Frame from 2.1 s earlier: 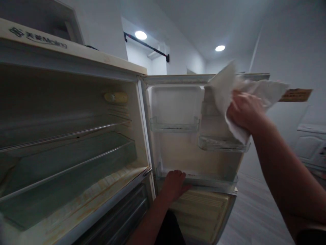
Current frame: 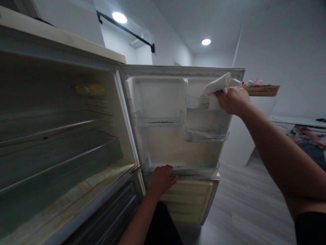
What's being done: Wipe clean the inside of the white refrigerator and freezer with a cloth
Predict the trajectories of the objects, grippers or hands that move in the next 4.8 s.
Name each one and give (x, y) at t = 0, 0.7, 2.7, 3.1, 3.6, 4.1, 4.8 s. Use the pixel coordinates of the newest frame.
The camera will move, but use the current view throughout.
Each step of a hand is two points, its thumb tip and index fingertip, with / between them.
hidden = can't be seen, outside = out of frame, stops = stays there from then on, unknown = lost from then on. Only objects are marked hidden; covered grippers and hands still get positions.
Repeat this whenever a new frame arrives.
white cloth: (216, 91) hidden hidden (184, 140) (201, 140) (187, 137) (194, 148)
left hand: (176, 177)/(172, 170) (178, 170)/(175, 166) (171, 181)/(171, 172) (169, 184)/(169, 174) (170, 183)/(170, 174) (170, 183)/(169, 174) (175, 178)/(172, 172)

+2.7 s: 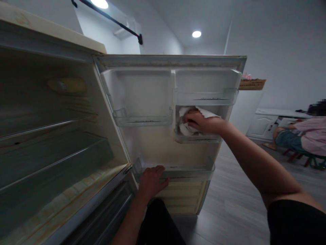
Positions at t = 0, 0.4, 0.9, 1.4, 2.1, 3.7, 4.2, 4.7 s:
white cloth: hidden (176, 137) (194, 136) (180, 134) (188, 145) (154, 137) (142, 142) (158, 142)
white refrigerator door with clear shelves: (172, 122) (170, 122) (172, 122) (172, 123) (174, 121) (177, 119) stops

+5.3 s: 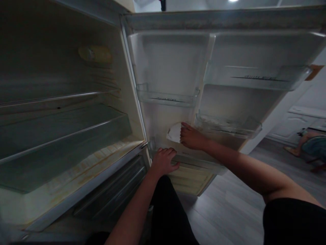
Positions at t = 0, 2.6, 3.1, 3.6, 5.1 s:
white cloth: (175, 133) (206, 137) (161, 140) hidden (208, 145)
white refrigerator door with clear shelves: (200, 102) (199, 99) (199, 99) (201, 97) (195, 93)
left hand: (179, 163)/(176, 156) (172, 154)/(171, 146) (171, 155)/(169, 145) (171, 155)/(170, 147) (173, 157)/(171, 144)
right hand: (183, 143)/(181, 144) (205, 138)/(207, 136) (166, 149)/(162, 153) unknown

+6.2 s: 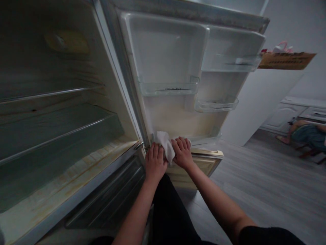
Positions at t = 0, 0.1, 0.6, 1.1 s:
white cloth: (166, 145) (175, 147) (217, 139) (201, 151)
right hand: (173, 153)/(172, 141) (181, 150)/(181, 140) (215, 142)/(221, 135) (195, 152)/(194, 150)

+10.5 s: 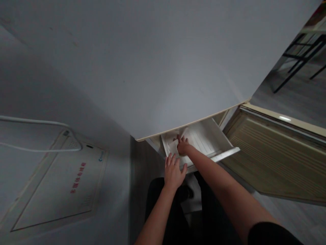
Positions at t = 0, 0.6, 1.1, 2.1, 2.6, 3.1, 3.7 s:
white cloth: (177, 144) (183, 138) (192, 135) (194, 138) (194, 138) (193, 137) (182, 145)
right hand: (176, 151)/(174, 140) (183, 142)/(184, 128) (191, 137)/(196, 124) (195, 147)/(195, 128) (196, 147)/(197, 128) (193, 146)/(197, 127) (183, 157)/(183, 134)

